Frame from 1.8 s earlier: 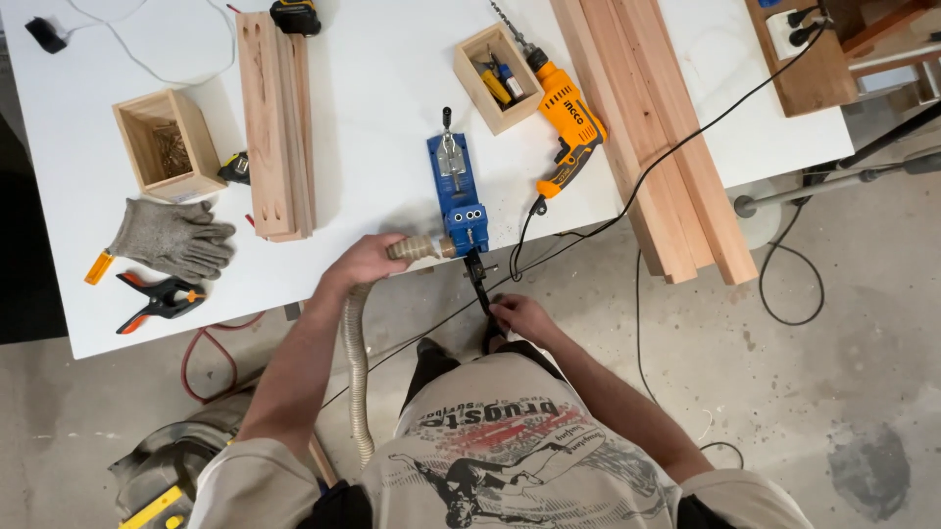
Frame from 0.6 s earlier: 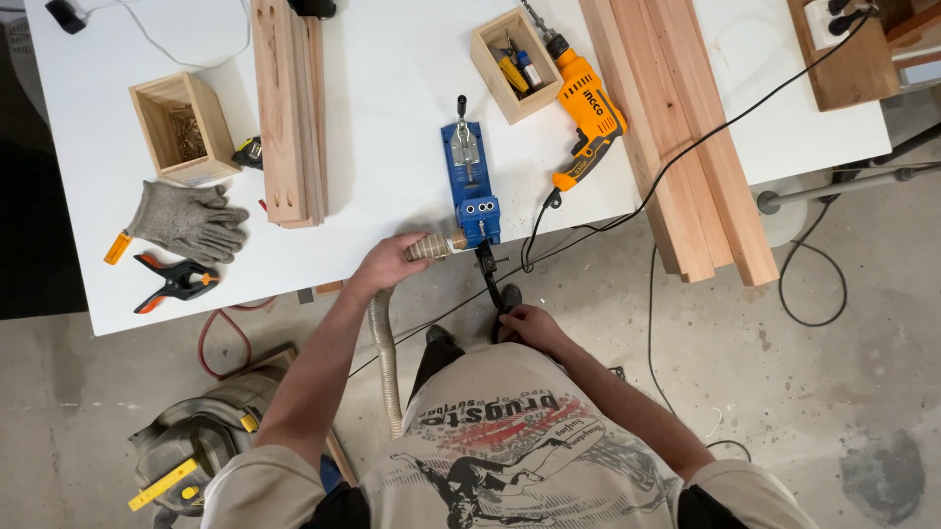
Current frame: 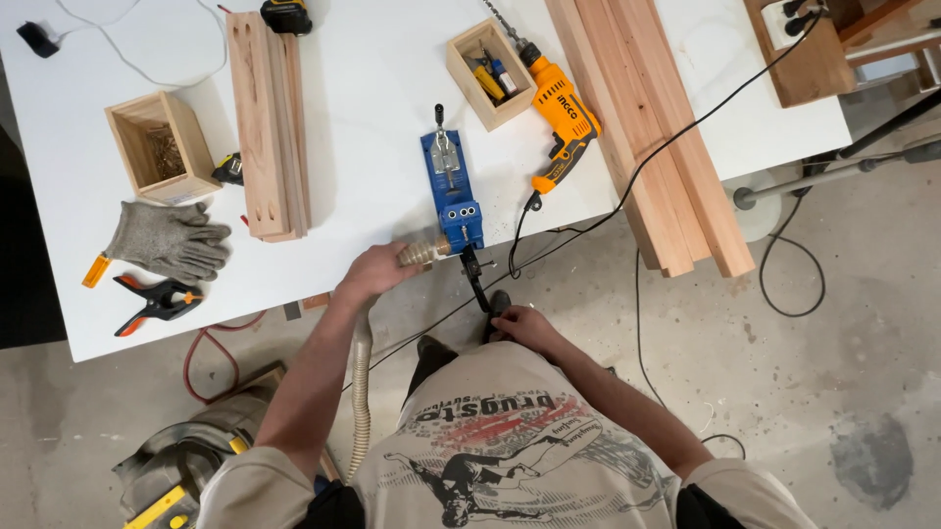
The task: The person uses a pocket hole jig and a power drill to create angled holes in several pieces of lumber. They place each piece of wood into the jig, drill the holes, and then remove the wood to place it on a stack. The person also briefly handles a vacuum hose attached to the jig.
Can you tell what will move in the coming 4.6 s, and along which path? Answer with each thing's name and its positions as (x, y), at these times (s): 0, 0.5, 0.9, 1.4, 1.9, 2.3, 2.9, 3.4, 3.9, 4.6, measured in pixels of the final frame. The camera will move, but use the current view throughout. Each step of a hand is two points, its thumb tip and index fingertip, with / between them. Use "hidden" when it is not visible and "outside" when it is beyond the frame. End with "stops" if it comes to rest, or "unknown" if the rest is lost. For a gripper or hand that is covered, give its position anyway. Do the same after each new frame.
beige ribbed vacuum hose: (362, 335) (448, 316) (375, 310) (347, 302) (430, 277) (512, 230) (475, 258) (467, 264) (545, 280) (507, 239)
left hand: (427, 267)/(411, 256) (481, 228)/(477, 250) (434, 229)/(411, 227) (427, 209)/(435, 195) (509, 189)/(492, 183) (541, 278)/(512, 266) (487, 327)/(483, 307) (483, 318)/(475, 303) (529, 331)/(511, 304) (507, 316)/(491, 291)
right hand: (492, 320)/(498, 325) (488, 315)/(494, 317) (494, 313)/(498, 316) (501, 302)/(505, 308) (483, 206)/(498, 152) (503, 158)/(517, 120) (502, 210)/(507, 204) (490, 215)/(489, 191) (549, 217)/(555, 206) (545, 127)/(547, 132)

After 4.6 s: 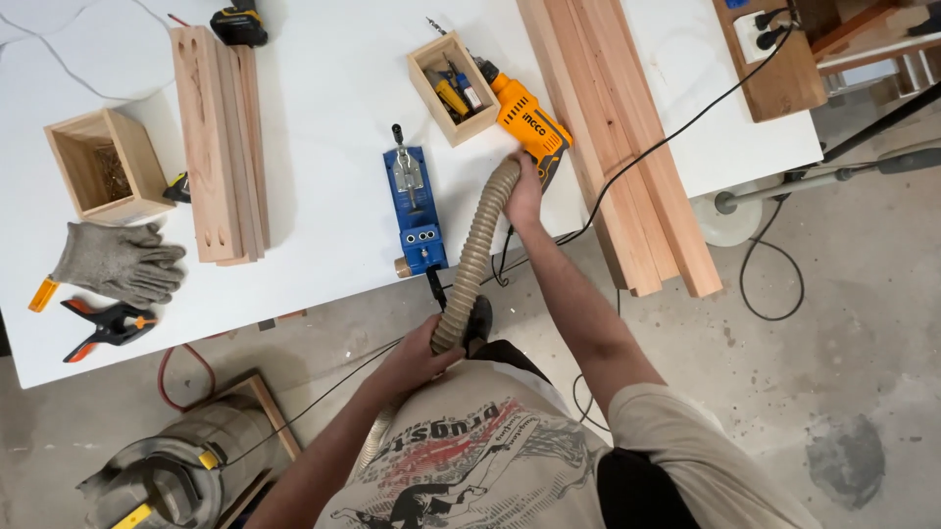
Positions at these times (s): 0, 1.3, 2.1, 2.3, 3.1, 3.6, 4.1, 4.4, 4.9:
beige ribbed vacuum hose: (472, 264) (412, 333) (447, 275) (445, 276) (440, 335) (404, 351) (338, 343) (345, 337) (398, 320)
left hand: (467, 348)/(454, 320) (398, 371)/(400, 343) (447, 303)/(423, 288) (443, 302)/(423, 289) (431, 311)/(423, 315) (412, 317)/(399, 308) (385, 294)/(381, 264) (395, 291)/(394, 259) (417, 278)/(405, 255)
right hand: (513, 148)/(517, 150) (437, 320)/(425, 289) (432, 288)/(429, 268) (426, 288)/(428, 267) (425, 310)/(419, 296) (408, 315)/(393, 298) (433, 262)/(446, 248) stops

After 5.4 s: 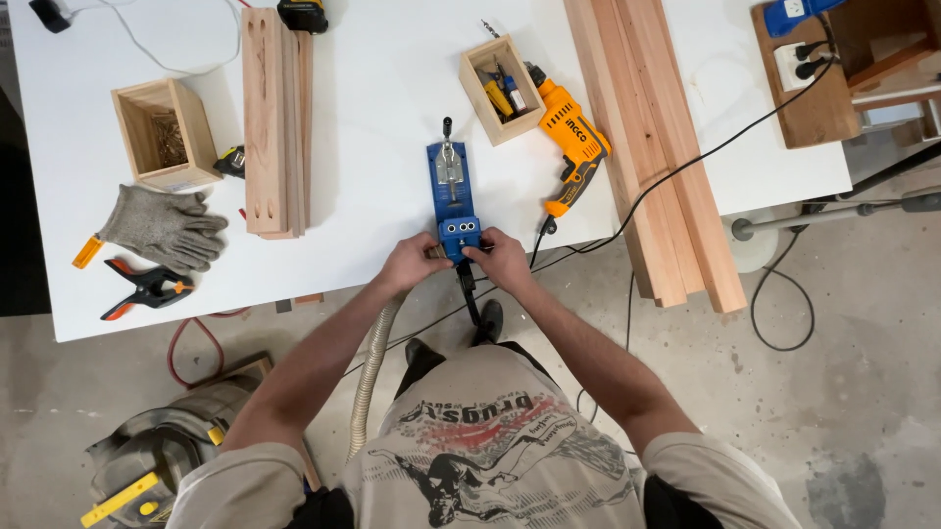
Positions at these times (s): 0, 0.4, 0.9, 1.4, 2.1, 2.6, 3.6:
beige ribbed vacuum hose: (382, 326) (371, 359) (406, 326) (420, 314) stops
left hand: (456, 264)/(439, 245) (457, 263)/(438, 248) (465, 266)/(446, 219) (402, 307)/(355, 283) outside (189, 507)/(163, 499) (402, 418)/(400, 378)
right hand: (462, 250)/(478, 241) (464, 249)/(479, 242) (462, 250)/(477, 231) (495, 262)/(495, 244) (526, 348)/(549, 346) (384, 444)/(399, 442) (399, 390)/(374, 379)

